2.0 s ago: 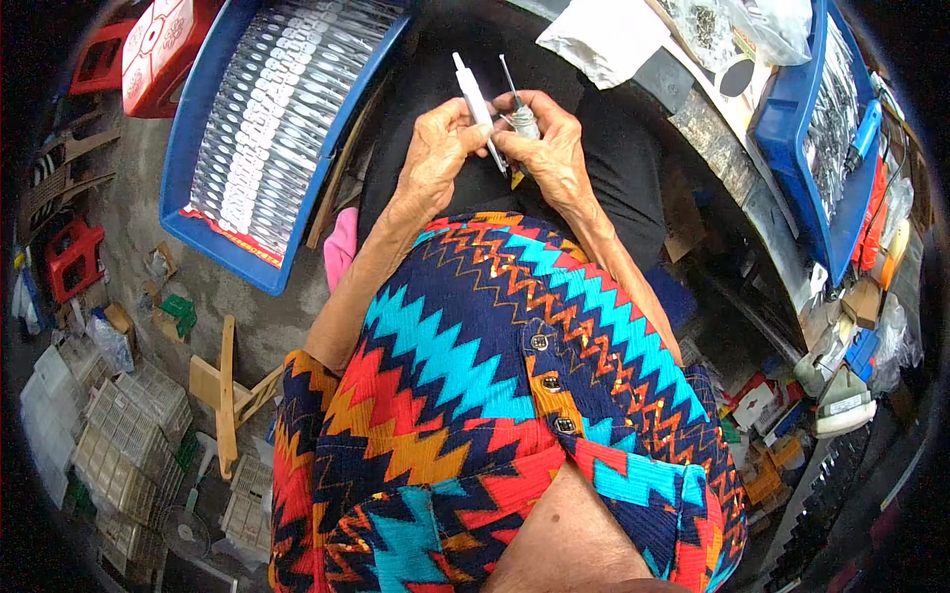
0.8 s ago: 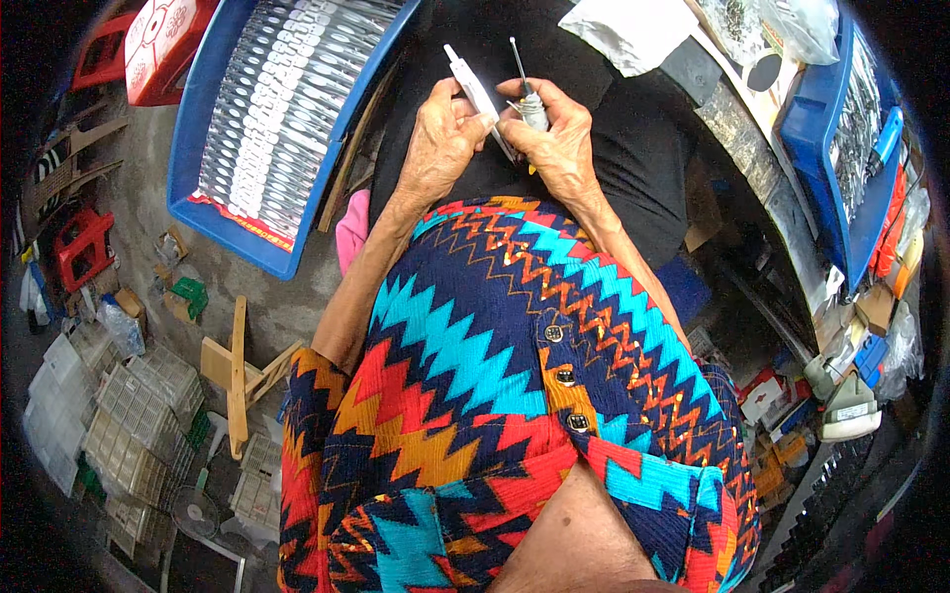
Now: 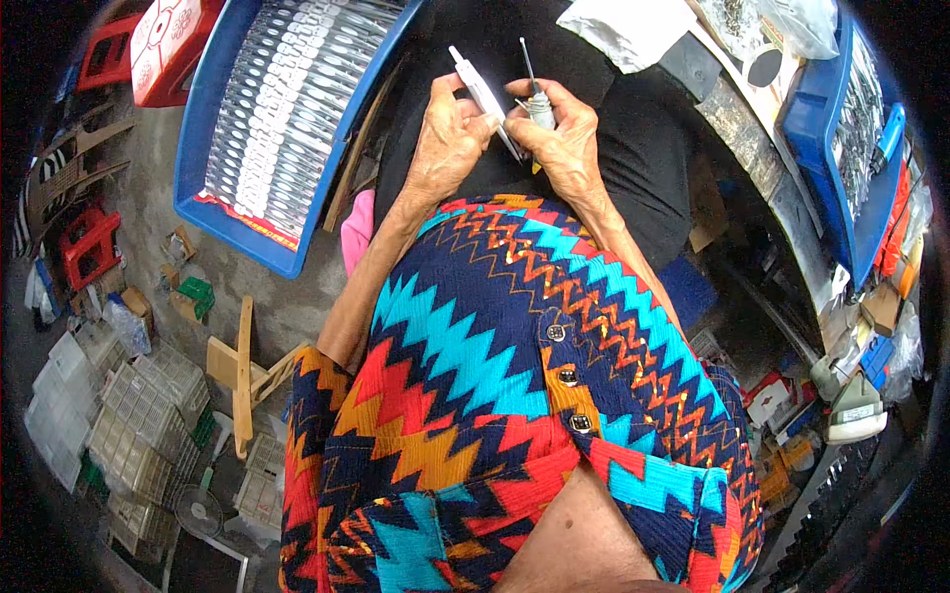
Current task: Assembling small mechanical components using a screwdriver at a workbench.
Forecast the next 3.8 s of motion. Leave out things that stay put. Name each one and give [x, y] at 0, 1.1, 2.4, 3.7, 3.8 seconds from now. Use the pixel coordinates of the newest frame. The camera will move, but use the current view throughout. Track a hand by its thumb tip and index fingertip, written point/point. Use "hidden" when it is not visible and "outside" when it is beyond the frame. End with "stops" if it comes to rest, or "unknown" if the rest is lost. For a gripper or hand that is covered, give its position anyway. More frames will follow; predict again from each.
gray-handled screwdriver: [539, 107] [543, 109] [519, 123] [515, 137] [516, 137]
white and silver drawing compass: [482, 98] [486, 99] [444, 81] [458, 94] [458, 94]
left hand: [497, 116]/[476, 85] [499, 118]/[468, 82] [455, 91]/[464, 77] [460, 103]/[453, 92] [461, 103]/[454, 92]
right hand: [514, 123]/[513, 96] [516, 122]/[518, 96] [498, 130]/[498, 108] [508, 149]/[506, 123] [509, 149]/[507, 123]

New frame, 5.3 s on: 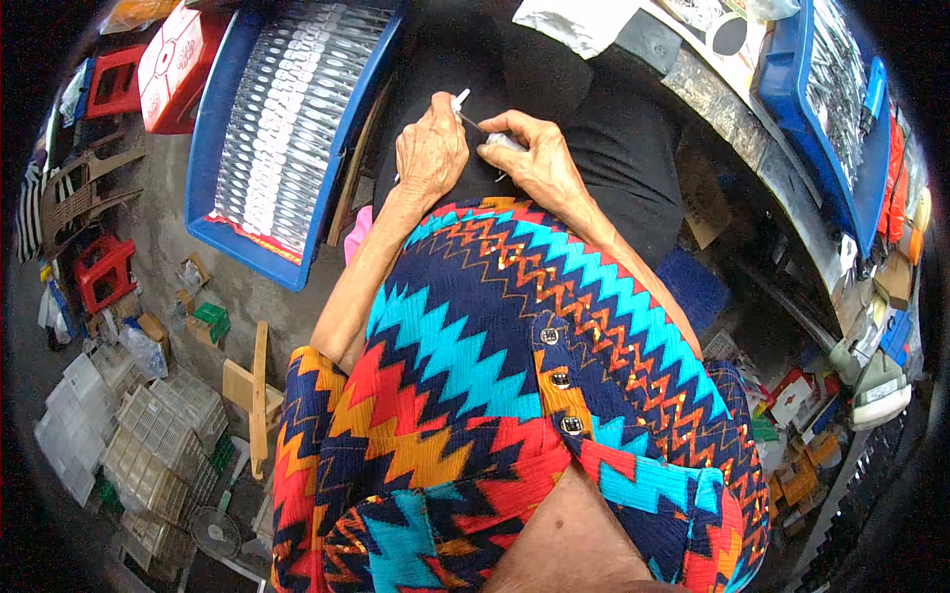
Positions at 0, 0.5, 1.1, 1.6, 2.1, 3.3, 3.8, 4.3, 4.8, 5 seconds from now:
gray-handled screwdriver: [499, 141] [500, 139] [493, 140] [499, 150] [508, 166] [503, 163] [513, 163] [516, 158] hidden hidden
white and silver drawing compass: [454, 108] [454, 104] [466, 114] [465, 119] [465, 119] [468, 117] [474, 116] [464, 114] stops
left hand: [456, 117]/[447, 106] [456, 111]/[445, 102] [471, 120]/[455, 119] [470, 125]/[459, 125] [467, 124]/[461, 121] [470, 125]/[465, 119] [472, 124]/[467, 122] [471, 117]/[461, 117] stops
right hand: [486, 148]/[485, 132] [485, 148]/[483, 128] [497, 166]/[494, 145] [498, 172]/[493, 143] [486, 156]/[489, 139] [491, 145]/[487, 140] [504, 146]/[496, 137] [506, 164]/[503, 148] [478, 164]/[470, 157] [482, 155]/[475, 148]

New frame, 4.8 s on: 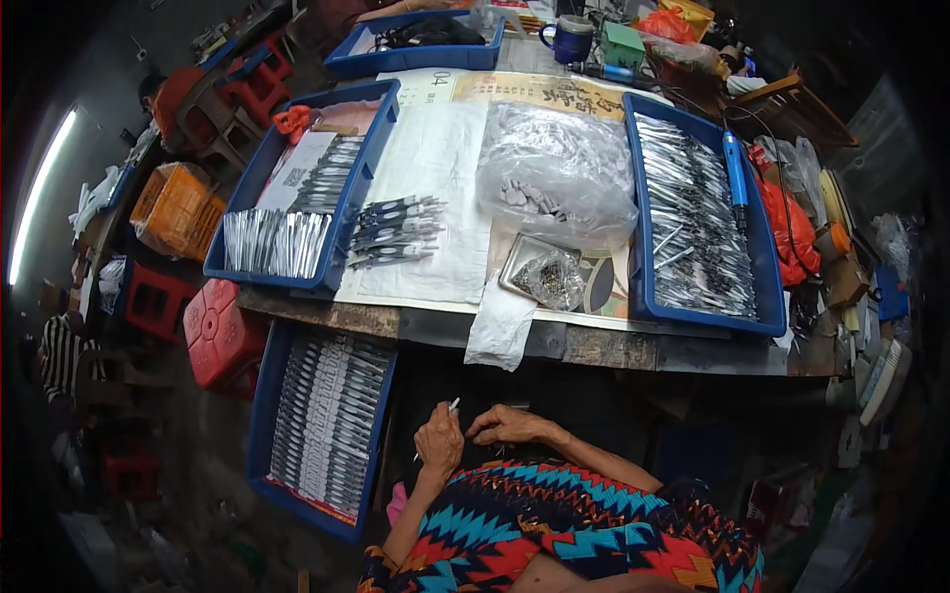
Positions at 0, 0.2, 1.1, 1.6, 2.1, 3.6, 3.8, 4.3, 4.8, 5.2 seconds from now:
right hand: [476, 443]/[470, 438] [477, 435]/[472, 430] [477, 431]/[475, 421] [480, 428]/[478, 419] [480, 426]/[486, 420] [527, 529]/[507, 518] [525, 529]/[510, 519] [532, 509]/[505, 513] [508, 511]/[489, 505] [495, 533]/[477, 529]

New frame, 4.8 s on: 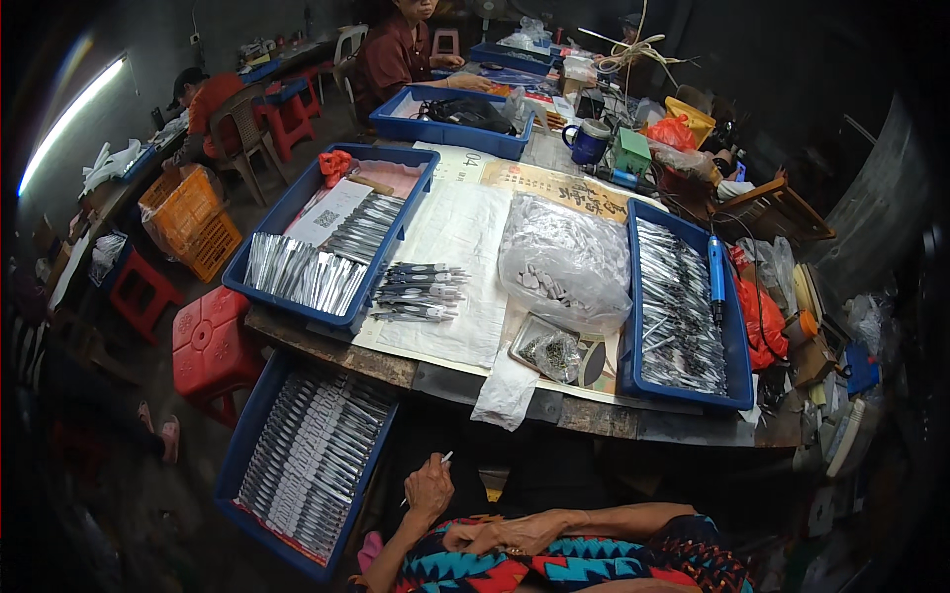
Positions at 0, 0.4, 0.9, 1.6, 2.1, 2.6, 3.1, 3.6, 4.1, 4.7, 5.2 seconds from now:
gray-handled screwdriver: [509, 550] [506, 550] [501, 549] [526, 542] [512, 558] [525, 540] [546, 533] [553, 529] [529, 497] [522, 483] [516, 485]
white and silver drawing compass: [444, 460] [444, 461] [445, 461] [446, 462] [450, 460] [450, 465] [443, 458] [296, 477] [303, 491] [320, 490] [318, 489]
left hand: [448, 465]/[441, 464] [448, 465]/[441, 464] [448, 466]/[442, 463] [451, 464]/[446, 463] [454, 462]/[447, 465] [454, 468]/[447, 469] [446, 460]/[444, 467] [289, 461]/[293, 458] [290, 479]/[292, 480] [305, 479]/[301, 482] [304, 479]/[297, 479]
right hand: [491, 559]/[471, 554] [487, 572]/[464, 571] [503, 568]/[463, 562] [523, 557]/[496, 572] [508, 573]/[464, 562] [509, 559]/[490, 561] [532, 555]/[509, 556] [537, 555]/[512, 553] [508, 506]/[496, 499] [507, 492]/[503, 486] [504, 493]/[501, 486]

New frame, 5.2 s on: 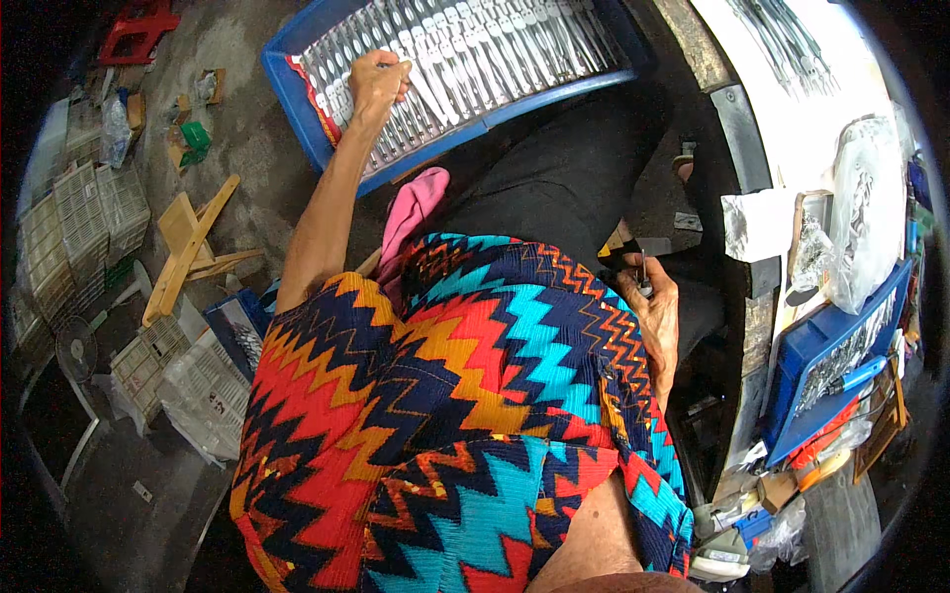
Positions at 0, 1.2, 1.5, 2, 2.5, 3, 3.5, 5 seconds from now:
gray-handled screwdriver: [644, 282] [613, 267] [618, 266] [605, 260] [619, 253] [614, 243] [614, 238] [622, 241]
silver drawing compass with dark parts: hidden hidden hidden hidden hidden hidden [794, 46] [722, 222]
left hand: [411, 65]/[401, 61] [399, 67]/[397, 69] [396, 71]/[398, 71] outside [767, 70]/[767, 70] [788, 48]/[804, 52] [786, 57]/[808, 63] [734, 232]/[722, 233]
right hand: [628, 277]/[629, 263] [607, 280]/[617, 258] [612, 276]/[622, 255] [603, 268]/[605, 251] [617, 262]/[620, 251] [612, 256]/[614, 239] [612, 248]/[612, 232] [615, 246]/[624, 231]

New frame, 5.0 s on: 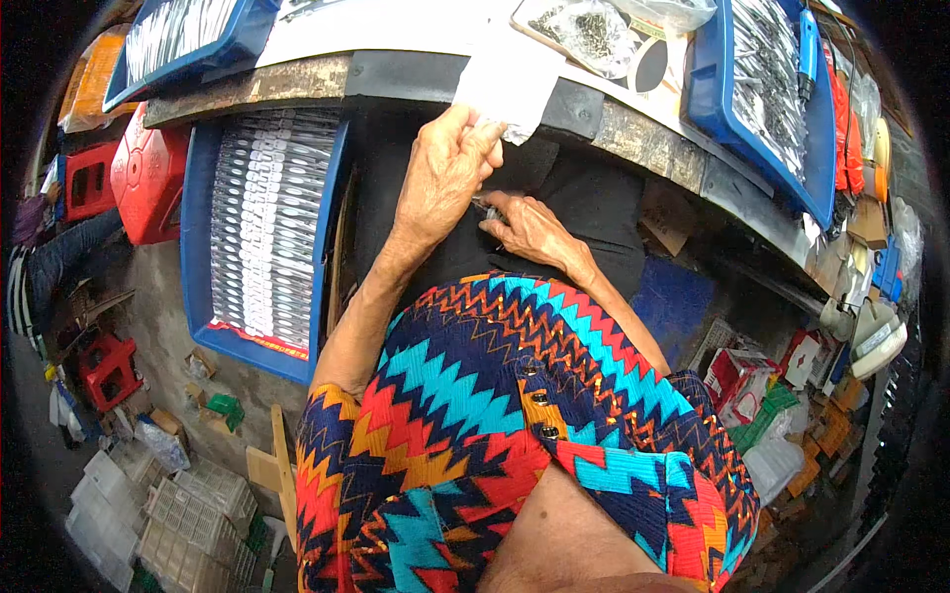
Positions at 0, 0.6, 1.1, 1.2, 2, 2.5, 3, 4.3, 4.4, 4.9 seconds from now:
gray-handled screwdriver: [493, 213] [493, 216] [536, 216] [546, 220] [576, 197] [570, 183] [571, 179] [576, 194] [570, 194] [563, 178]
right hand: [489, 225]/[488, 205] [488, 227]/[489, 212] [527, 226]/[525, 206] [535, 229]/[531, 213] [563, 211]/[560, 181] [558, 198]/[555, 164] [558, 191]/[556, 154] [557, 177]/[544, 164] [558, 178]/[543, 162] [554, 184]/[556, 153]

